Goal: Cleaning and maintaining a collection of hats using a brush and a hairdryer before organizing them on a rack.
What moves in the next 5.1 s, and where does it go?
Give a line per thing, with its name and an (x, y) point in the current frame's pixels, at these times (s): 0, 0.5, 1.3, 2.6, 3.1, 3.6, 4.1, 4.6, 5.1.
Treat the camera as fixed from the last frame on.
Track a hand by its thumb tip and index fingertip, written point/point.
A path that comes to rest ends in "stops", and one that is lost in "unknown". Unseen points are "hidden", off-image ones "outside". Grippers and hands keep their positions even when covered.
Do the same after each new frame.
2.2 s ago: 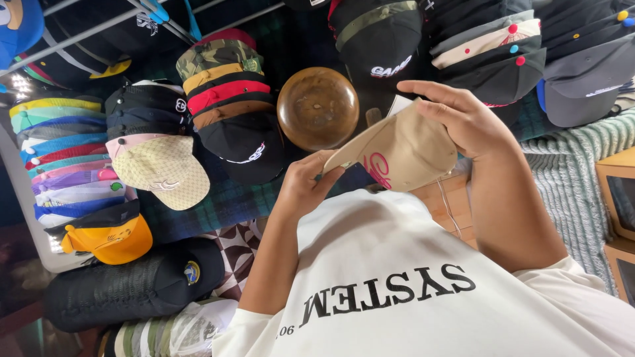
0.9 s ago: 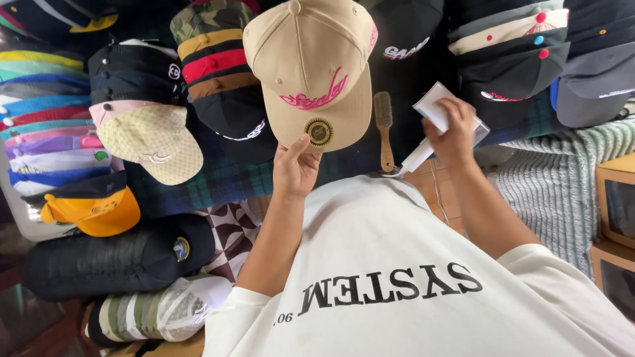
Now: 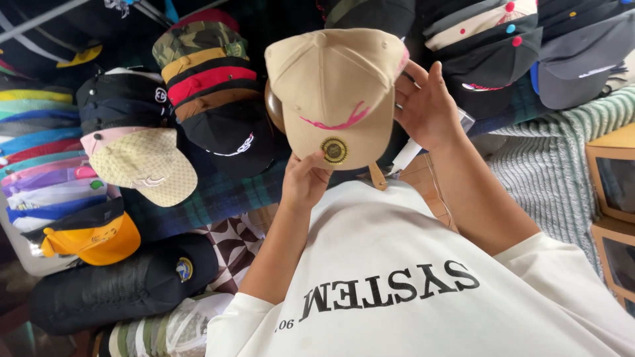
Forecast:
beige cap with pink lettering: (335, 94) (360, 127) (393, 117) (379, 51) (379, 43) stops
black cap with white lettering: (230, 139) (230, 139) (230, 139) (230, 139) (230, 139) (230, 139) (227, 140) (189, 135) (324, 148)
left hand: (321, 152)/(318, 127) (284, 97)/(314, 90) (322, 86)/(344, 93) (377, 84)/(348, 76) (384, 95)/(370, 75) (218, 163)/(208, 156) (223, 157)/(212, 151) (180, 167)/(178, 155) (290, 133)/(282, 105)
right hand: (433, 69)/(400, 64) (422, 76)/(396, 81) (446, 117)/(442, 114) (396, 74)/(407, 39) (408, 82)/(403, 70) (276, 155)/(281, 135) (260, 145)/(278, 131) (269, 134)/(269, 125) (334, 89)/(319, 89)

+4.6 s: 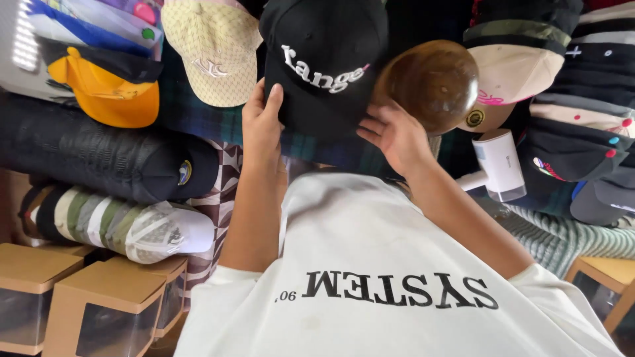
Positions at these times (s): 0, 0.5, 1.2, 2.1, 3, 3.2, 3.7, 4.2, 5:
black cap with white lettering: (322, 64) (465, 164) (427, 101) (428, 106) (417, 108) (416, 109) (416, 107) (416, 106) (422, 107)
wooden brush: (427, 180) (427, 180) (427, 180) (427, 180) (427, 180) (427, 180) (437, 159) (506, 158) (490, 52)
left hand: (279, 86)/(279, 72) (425, 126)/(435, 96) (372, 127)/(361, 125) (386, 148)/(379, 147) (374, 130)/(369, 127) (372, 128)/(364, 126) (369, 129)/(360, 127) (368, 129)/(361, 129) (373, 127)/(367, 130)
right hand: (381, 108)/(375, 97) (488, 111)/(469, 101) (455, 42)/(445, 42) (472, 78)/(472, 59) (427, 153)/(434, 136) (425, 153)/(431, 138) (411, 180)/(438, 155) (492, 183)/(506, 156) (492, 84)/(481, 80)

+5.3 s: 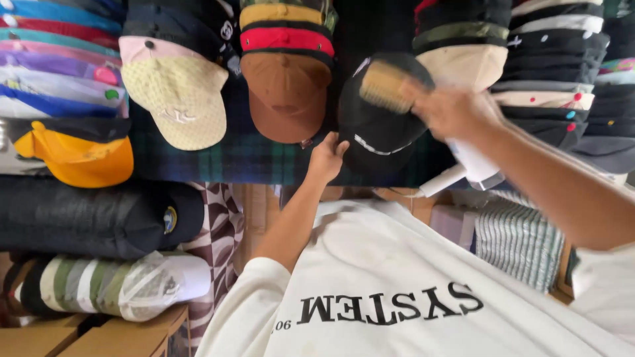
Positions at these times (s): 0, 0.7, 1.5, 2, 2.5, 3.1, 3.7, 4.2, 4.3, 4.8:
black cap with white lettering: (382, 114) (391, 122) (378, 117) (388, 113) (380, 103) (364, 112) (358, 109) (349, 111) (349, 114) (360, 113)
wooden brush: (399, 91) (393, 78) (361, 131) (360, 86) (404, 32) (404, 141) (443, 85) (386, 72) (367, 83) (380, 53)
left hand: (344, 142)/(339, 144) (347, 144)/(342, 142) (350, 145)/(345, 146) (351, 142)/(347, 139) (339, 140)/(336, 137) (331, 143)/(327, 147) stops
right hand: (423, 106)/(422, 106) (413, 91)/(383, 86) (364, 114)/(367, 121) (361, 88)/(366, 86) (417, 26)/(446, 37) (411, 156)/(418, 139) (460, 116)/(465, 98) (429, 108)/(425, 103) (417, 105)/(407, 93) (422, 90)/(408, 84)

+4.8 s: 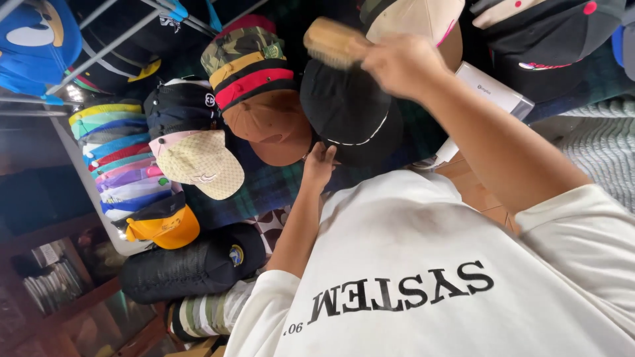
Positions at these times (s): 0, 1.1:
black cap with white lettering: (349, 109) (366, 91)
wooden brush: (344, 46) (386, 54)
left hand: (332, 145)/(328, 155) (335, 67)/(330, 51)
right hand: (381, 67)/(368, 67) (406, 76)/(395, 57)

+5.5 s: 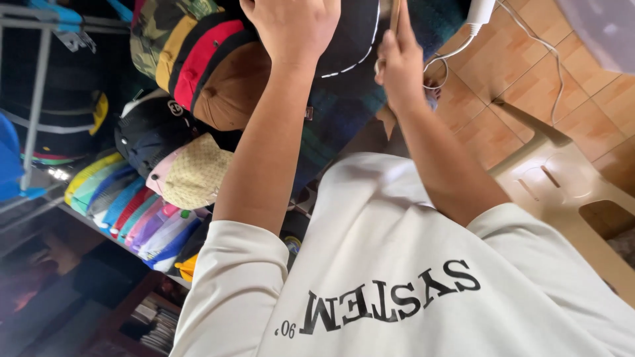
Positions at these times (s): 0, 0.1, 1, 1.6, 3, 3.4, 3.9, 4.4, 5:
black cap with white lettering: (349, 45) (348, 44) (338, 37) (304, 34) (332, 12) (334, 13) (309, 17) (294, 43) (301, 46)
wooden brush: (395, 18) (396, 12) (372, 17) (369, 91) outside (258, 11) (256, 71) (255, 51) (270, 76)
right hand: (387, 41)/(402, 6) (390, 31)/outside (377, 71)/(389, 37) (399, 139)/(390, 104) (345, 37)/outside (348, 35)/outside (336, 18)/outside outside outside

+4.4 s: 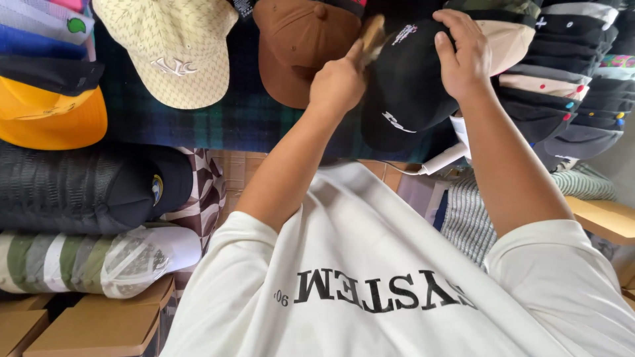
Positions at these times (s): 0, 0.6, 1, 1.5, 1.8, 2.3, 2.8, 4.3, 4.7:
black cap with white lettering: (412, 84) (408, 89) (419, 98) (407, 98) (407, 86) (405, 82) (402, 89) (447, 99) (444, 103)
wooden brush: (368, 45) (359, 70) (381, 54) (395, 154) (368, 109) (367, 108) (432, 131) (425, 45) (419, 68)
left hand: (368, 62)/(367, 36) (358, 98)/(351, 69) (373, 94)/(368, 65) (402, 175)/(386, 156) (382, 129)/(359, 112) (383, 130)/(362, 119) (416, 160)/(426, 139) (409, 88)/(404, 67) (410, 108)/(405, 80)
right hand: (440, 32)/(435, 14) (438, 31)/(432, 16) (459, 49)/(435, 23) (435, 37)/(430, 34) (431, 26)/(433, 9) (433, 17)/(436, 16) (429, 21)/(432, 13) (501, 31)/outside (504, 35)/outside

